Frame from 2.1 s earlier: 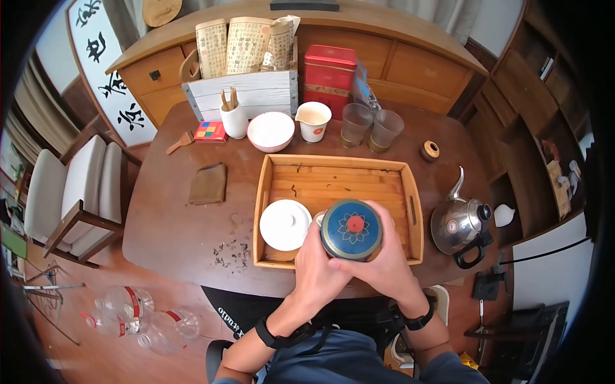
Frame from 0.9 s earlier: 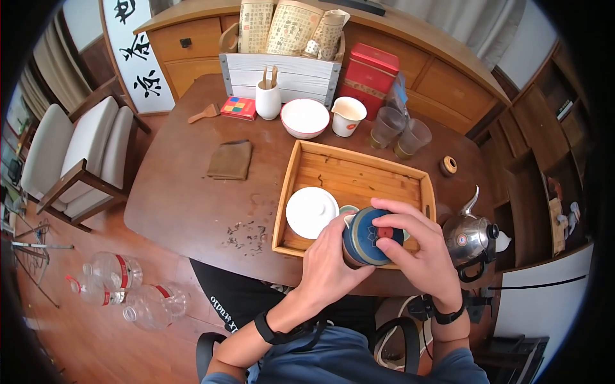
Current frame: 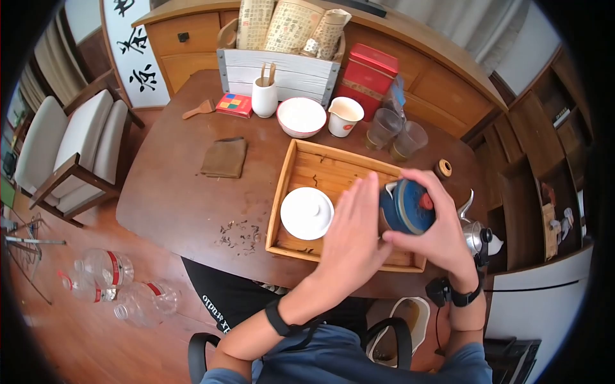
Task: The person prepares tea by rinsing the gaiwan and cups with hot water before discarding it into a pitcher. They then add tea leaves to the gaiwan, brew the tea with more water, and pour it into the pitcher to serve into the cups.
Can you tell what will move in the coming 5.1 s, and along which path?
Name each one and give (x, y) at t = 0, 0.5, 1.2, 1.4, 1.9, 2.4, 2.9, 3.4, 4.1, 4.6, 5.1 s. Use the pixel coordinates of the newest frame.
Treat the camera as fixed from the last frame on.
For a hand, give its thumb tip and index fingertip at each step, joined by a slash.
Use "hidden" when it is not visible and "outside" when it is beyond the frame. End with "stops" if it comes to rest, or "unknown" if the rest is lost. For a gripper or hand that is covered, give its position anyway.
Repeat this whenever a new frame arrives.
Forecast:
blue lidded tea infuser with red knob: (414, 205) (397, 177) (400, 187) (401, 188) (403, 190) (398, 186) (361, 179) (375, 164) (395, 148) (414, 146) (394, 178)
blue ceramic pitcher with white interior: (389, 205) (384, 192) (387, 198) (388, 197) (389, 196) (383, 194) (353, 190) (364, 182) stops
left hand: (380, 232)/(375, 177) (319, 219)/(313, 202) (313, 218)/(308, 200) stops
right hand: (389, 235)/(403, 174) (388, 203)/(394, 159) (392, 212)/(398, 171) (393, 211)/(398, 168) (398, 209)/(403, 170) (394, 205)/(393, 167) (362, 200)/(359, 158) (376, 190)/(362, 134) (391, 177)/(380, 126) (410, 167)/(409, 125) (394, 197)/(392, 163)

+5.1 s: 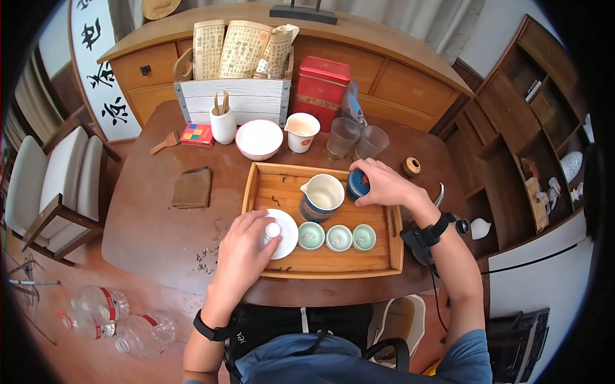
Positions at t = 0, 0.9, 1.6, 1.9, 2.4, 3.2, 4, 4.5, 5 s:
blue ceramic pitcher with white interior: (321, 197) (318, 198) (340, 202) (358, 228) (346, 234) (331, 234) (332, 231) (343, 227) (370, 237)
left hand: (277, 239)/(270, 222) (269, 245)/(257, 214) (336, 258)/(318, 209) (361, 275)/(339, 226) (359, 285)/(334, 239) (354, 283)/(333, 239) unknown
right hand: (359, 204)/(353, 171) (324, 223)/(318, 173) (342, 230)/(341, 164) (357, 253)/(373, 191) (350, 261)/(359, 206) (345, 261)/(344, 207) (350, 258)/(345, 201) (352, 257)/(363, 198) (374, 264)/(383, 212)

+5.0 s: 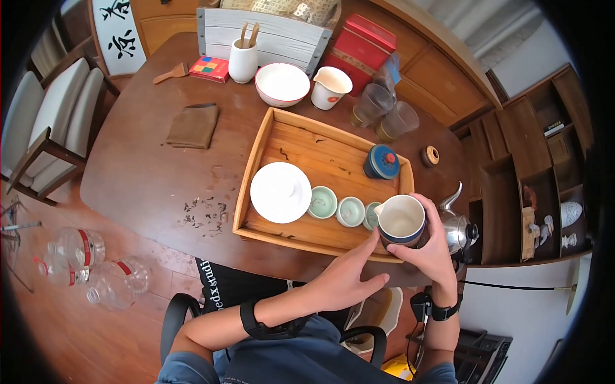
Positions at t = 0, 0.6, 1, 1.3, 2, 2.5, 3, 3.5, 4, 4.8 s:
blue ceramic pitcher with white interior: (401, 221) (400, 220) (406, 219) (406, 219) (425, 229) (422, 231) (427, 230) (432, 228) (431, 230) (364, 160)
left hand: (385, 278)/(374, 224) (386, 277)/(377, 226) (389, 278)/(383, 226) (388, 278)/(379, 224) (401, 282)/(399, 233) (402, 281)/(400, 236) (404, 282)/(405, 235) (408, 284)/(410, 234) (402, 282)/(404, 230) (326, 267)/(338, 226)
right hand: (388, 249)/(408, 195) (390, 248)/(405, 195) (396, 250)/(411, 194) (394, 247)/(412, 192) (410, 254)/(433, 207) (410, 256)/(430, 210) (415, 256)/(433, 209) (421, 256)/(438, 206) (416, 256)/(440, 204) (357, 182)/(368, 133)

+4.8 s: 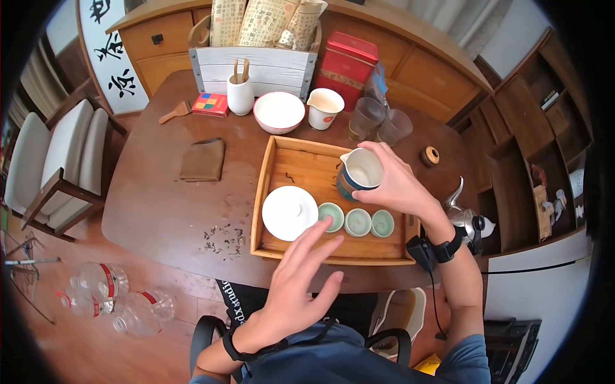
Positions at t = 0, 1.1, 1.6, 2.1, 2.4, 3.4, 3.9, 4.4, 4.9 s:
blue ceramic pitcher with white interior: (359, 174) (339, 165) (339, 165) (339, 165) (339, 165) (339, 165) (345, 168) stops
left hand: (335, 275)/(340, 237) (299, 242)/(258, 180) stops
right hand: (357, 195)/(362, 148) (285, 223)/(292, 203) (297, 207)/(299, 191) (289, 218)/(289, 203) (289, 216)/(290, 201) (320, 192)/(325, 155) (345, 187)/(351, 137) (385, 222)/(393, 190) (375, 240)/(387, 209)

